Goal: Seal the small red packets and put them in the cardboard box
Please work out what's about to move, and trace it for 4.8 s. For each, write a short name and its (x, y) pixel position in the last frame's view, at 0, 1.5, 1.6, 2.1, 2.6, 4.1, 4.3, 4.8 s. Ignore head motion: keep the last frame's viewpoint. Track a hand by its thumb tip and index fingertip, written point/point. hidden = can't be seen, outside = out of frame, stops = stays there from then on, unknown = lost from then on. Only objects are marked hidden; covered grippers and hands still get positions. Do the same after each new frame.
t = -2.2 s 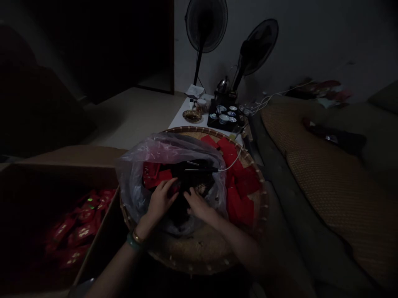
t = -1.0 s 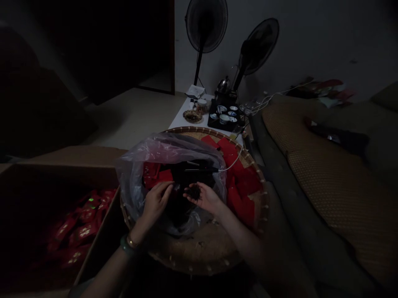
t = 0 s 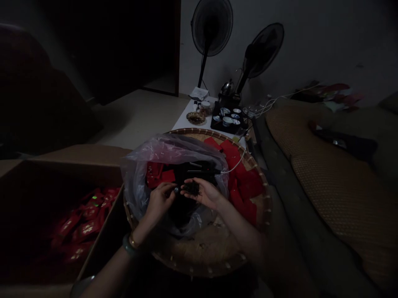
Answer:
small red packet: (176, 192) hidden hidden hidden hidden (184, 194) (187, 198) (186, 203)
left hand: (174, 190)/(178, 186) (175, 194)/(182, 185) (176, 194)/(181, 185) (175, 194)/(181, 184) (175, 193)/(179, 184) (177, 203)/(179, 187) (183, 208)/(185, 200) (193, 209)/(191, 206)
right hand: (193, 180)/(186, 182) (182, 190)/(178, 188) (182, 188)/(178, 186) (182, 188)/(178, 183) (189, 183)/(185, 180) (188, 196)/(187, 199) (194, 195)/(188, 196) (194, 198)/(190, 197)

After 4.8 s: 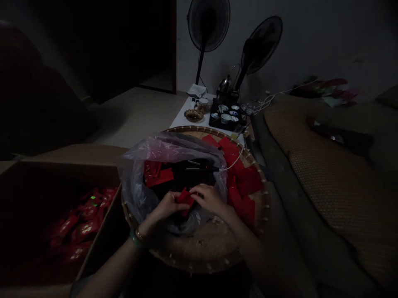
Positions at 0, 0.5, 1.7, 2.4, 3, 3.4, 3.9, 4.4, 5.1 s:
left hand: (191, 207)/(189, 204) (186, 201)/(188, 187) (176, 196)/(178, 191) (177, 197)/(183, 189) (178, 197)/(182, 189) (181, 199)/(184, 189) (187, 204)/(189, 200) (188, 198)/(186, 199) (195, 201)/(192, 198)
right hand: (192, 196)/(188, 195) (192, 203)/(187, 206) (205, 186)/(202, 182) (196, 190)/(195, 185) (186, 200)/(185, 199) (194, 200)/(187, 199) (194, 197)/(192, 197) (190, 196)/(190, 195) (182, 188)/(185, 189)

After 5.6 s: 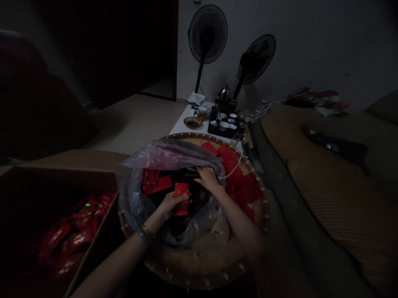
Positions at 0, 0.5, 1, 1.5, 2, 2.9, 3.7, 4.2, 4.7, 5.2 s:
small red packet: (182, 199) (192, 195) (194, 195) (195, 195) (194, 195) (192, 193) (193, 201) (187, 202) hidden hidden
left hand: (190, 197)/(189, 193) (200, 190)/(197, 188) (203, 190)/(199, 188) (203, 190)/(199, 189) (202, 190)/(198, 188) (200, 189)/(197, 188) (203, 199)/(200, 197) (188, 197)/(190, 193) (166, 184)/(167, 175) (169, 185)/(170, 186)
right hand: (196, 180)/(194, 166) (198, 186)/(194, 175) (196, 184)/(195, 178) (197, 186)/(194, 176) (197, 184)/(195, 176) (196, 180)/(195, 169) (194, 184)/(195, 185) (199, 184)/(197, 184) (195, 189)/(192, 190) (194, 187)/(191, 184)

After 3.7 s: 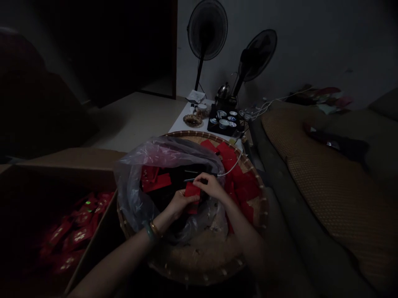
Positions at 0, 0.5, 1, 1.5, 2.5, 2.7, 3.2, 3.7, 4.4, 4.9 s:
small red packet: (158, 182) (158, 182) (161, 180) (162, 181) (187, 203) (188, 203) (187, 202) (190, 207) (181, 204) (168, 196)
left hand: (201, 197)/(199, 195) (187, 195)/(189, 191) (165, 182)/(166, 173) (168, 183)/(169, 184) (188, 204)/(187, 204) (187, 206)/(186, 205) (183, 205)/(185, 205) (180, 198)/(186, 195) (178, 209)/(184, 196) (171, 198)/(169, 183)
right hand: (193, 183)/(194, 183) (198, 182)/(196, 182) (194, 187)/(191, 189) (193, 185)/(190, 182) (194, 196)/(190, 186) (193, 194)/(193, 192) (192, 203)/(189, 201) (192, 206)/(184, 207) (195, 193)/(184, 202) (188, 216)/(185, 189)

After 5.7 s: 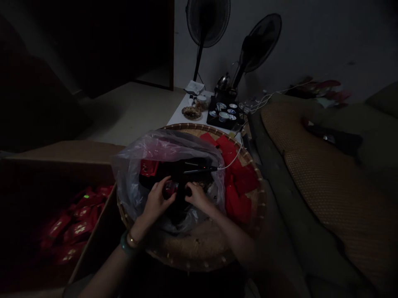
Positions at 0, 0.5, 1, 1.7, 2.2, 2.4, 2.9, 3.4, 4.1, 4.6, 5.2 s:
small red packet: (170, 190) (173, 191) (177, 195) (177, 194) (177, 196) (178, 194) (177, 197) (176, 196) stops
left hand: (173, 193)/(171, 177) (175, 194)/(173, 177) (177, 199)/(178, 180) stops
right hand: (187, 196)/(185, 190) (194, 192)/(191, 182) (194, 192)/(190, 185) (183, 193)/(177, 186) (181, 197)/(175, 192) (183, 195)/(174, 184) (181, 200)/(174, 191) (195, 196)/(191, 181) (188, 190)/(186, 185) (193, 188)/(193, 186) (182, 193)/(177, 186)

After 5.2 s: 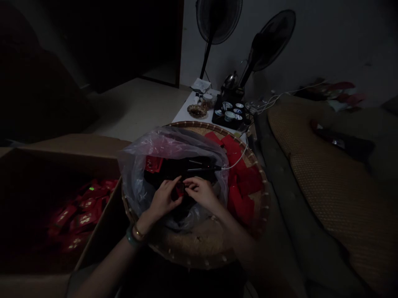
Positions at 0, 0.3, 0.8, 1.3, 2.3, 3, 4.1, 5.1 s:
small red packet: (180, 191) (179, 195) (179, 194) (178, 195) (179, 194) (183, 201) (179, 198) (185, 200)
left hand: (180, 196)/(182, 177) (179, 197)/(183, 178) (179, 198)/(183, 178) (180, 198)/(184, 178) (181, 198)/(183, 178) (184, 198)/(182, 197) (183, 203)/(187, 195) (185, 196)/(187, 197)
right hand: (186, 190)/(181, 183) (185, 191)/(179, 188) (183, 193)/(179, 190) (182, 194)/(176, 187) (182, 195)/(180, 187) (197, 186)/(197, 180) (187, 206)/(183, 198) (189, 196)/(195, 197)

